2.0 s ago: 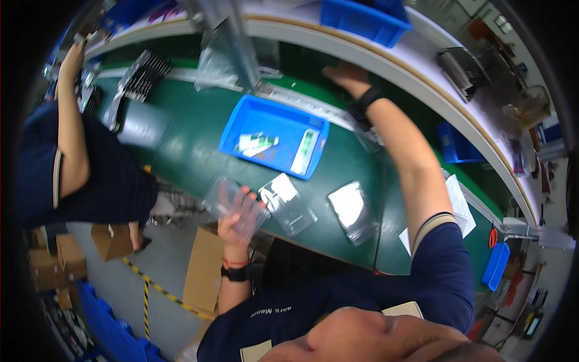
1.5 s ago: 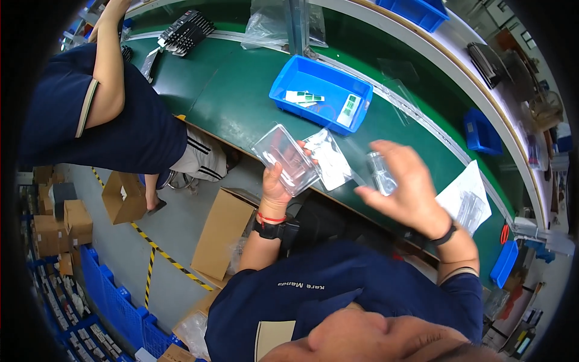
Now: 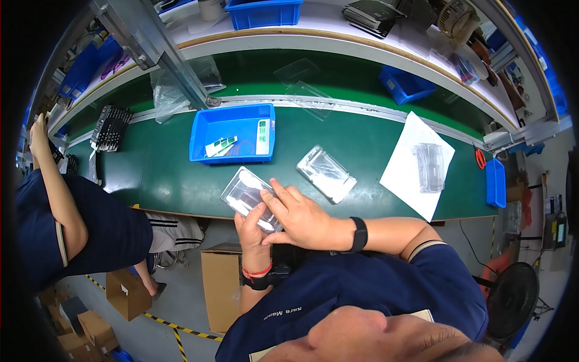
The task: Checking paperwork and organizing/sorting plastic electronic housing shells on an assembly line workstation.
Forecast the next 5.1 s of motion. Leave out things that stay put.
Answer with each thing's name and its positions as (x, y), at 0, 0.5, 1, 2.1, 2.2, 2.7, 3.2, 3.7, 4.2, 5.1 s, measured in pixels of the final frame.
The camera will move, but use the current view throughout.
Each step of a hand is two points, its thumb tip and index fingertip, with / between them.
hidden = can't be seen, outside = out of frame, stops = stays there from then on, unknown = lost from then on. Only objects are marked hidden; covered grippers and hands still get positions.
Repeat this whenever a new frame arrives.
stack of clear plastic shells: (253, 201) (238, 203) (236, 209) (237, 192) (244, 194) (316, 237) (284, 251) (270, 250) (288, 262) (278, 252)
clear plastic shell: hidden hidden hidden (340, 90) (338, 132) hidden hidden hidden hidden hidden
thin clear plastic shell: (310, 100) (310, 100) (310, 100) (310, 100) (310, 100) (310, 100) (310, 100) (310, 93) (269, 230) (242, 297)
left hand: (257, 208)/(249, 183) (229, 214)/(224, 189) (230, 219)/(218, 199) (236, 201)/(225, 181) (246, 203)/(232, 181) (298, 254)/(313, 218) (283, 254)/(271, 233) (271, 256)/(258, 233) (281, 271)/(274, 236) (244, 300)/(239, 292)
right hand: (269, 242)/(265, 191) (342, 68)/(345, 55) (307, 60)/(308, 47) (342, 113)/(346, 79) (342, 162)/(343, 112) (307, 270)/(336, 210) (325, 137)/(334, 118) (312, 106)/(323, 89) (298, 242)/(282, 218) (289, 264)/(279, 246)

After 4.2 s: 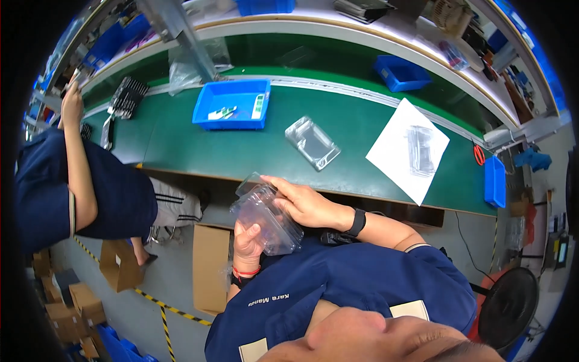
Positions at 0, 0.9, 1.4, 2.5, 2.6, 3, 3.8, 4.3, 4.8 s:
stack of clear plastic shells: (267, 222) (262, 218) (278, 206) (277, 210) (275, 212) (276, 210) (268, 241) (254, 224) (262, 223)
thin clear plastic shell: (252, 187) (225, 269) (239, 286) (238, 237) (241, 238) hidden hidden hidden hidden
left hand: (259, 229)/(257, 196) (227, 271)/(224, 263) (234, 293)/(226, 291) (224, 241)/(236, 240) (224, 242)/(239, 242) (225, 243)/(237, 244) (250, 228)/(253, 210) (223, 230)/(236, 226) (235, 226)/(250, 224)
right hand: (278, 202)/(265, 176) (270, 230)/(264, 213) (282, 217)/(279, 200) (281, 225)/(282, 205) (279, 227)/(280, 206) (280, 222)/(277, 202) (286, 278)/(270, 233) (257, 261)/(261, 237) (273, 261)/(271, 249)

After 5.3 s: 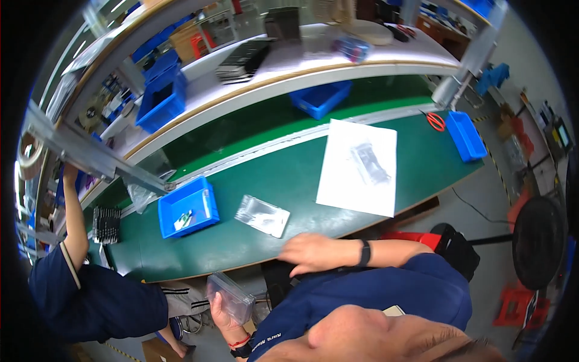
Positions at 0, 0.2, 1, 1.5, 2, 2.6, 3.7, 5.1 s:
stack of clear plastic shells: (231, 297) (219, 302) (216, 280) (214, 277) (204, 298) (209, 291) (216, 276) (228, 281)
clear plastic shell: hidden (313, 47) (313, 47) (313, 47) (313, 47) (333, 71) (339, 62) (291, 57)
left hand: (218, 296)/(215, 284) (207, 300)/(201, 287) (205, 285)/(198, 273) (202, 277)/(201, 268) (193, 299)/(195, 293) (191, 288)/(192, 278) (198, 271)/(195, 259) (210, 274)/(206, 264)
right hand: (296, 276)/(286, 260) (317, 234)/(327, 229) (321, 227)/(330, 227) (321, 234)/(331, 232) (313, 94)/(313, 65) (348, 100)/(347, 92) (350, 91)/(360, 83) (289, 82)/(300, 58)

